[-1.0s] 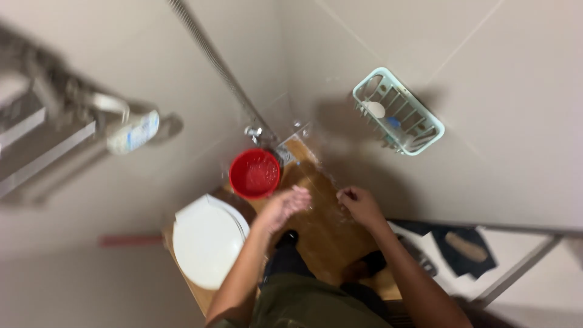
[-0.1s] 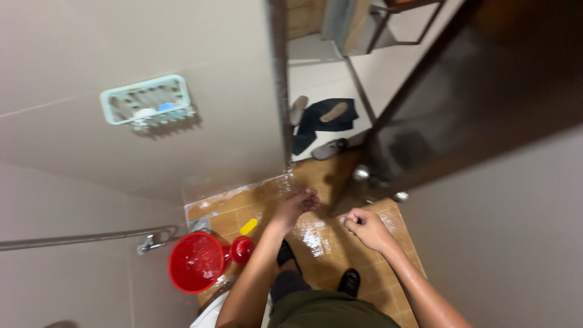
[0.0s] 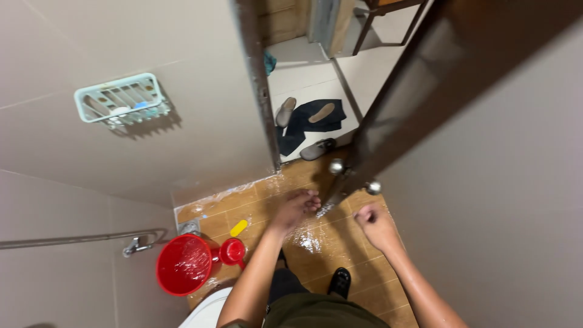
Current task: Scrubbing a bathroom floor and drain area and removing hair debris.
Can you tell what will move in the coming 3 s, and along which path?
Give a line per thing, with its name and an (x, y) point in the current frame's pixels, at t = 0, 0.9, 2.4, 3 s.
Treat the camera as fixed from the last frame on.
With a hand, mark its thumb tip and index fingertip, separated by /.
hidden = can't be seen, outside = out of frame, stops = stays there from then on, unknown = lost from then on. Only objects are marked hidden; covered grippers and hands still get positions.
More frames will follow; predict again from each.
dark brown door: (437, 82) (359, 37) (280, 123) hidden
left hand: (310, 192)/(316, 193) (279, 178)/(283, 177) (209, 247)/(216, 245) (206, 254)/(208, 252)
right hand: (356, 216)/(362, 219) (301, 139)/(317, 134) (208, 223)/(213, 219) (196, 246)/(199, 244)

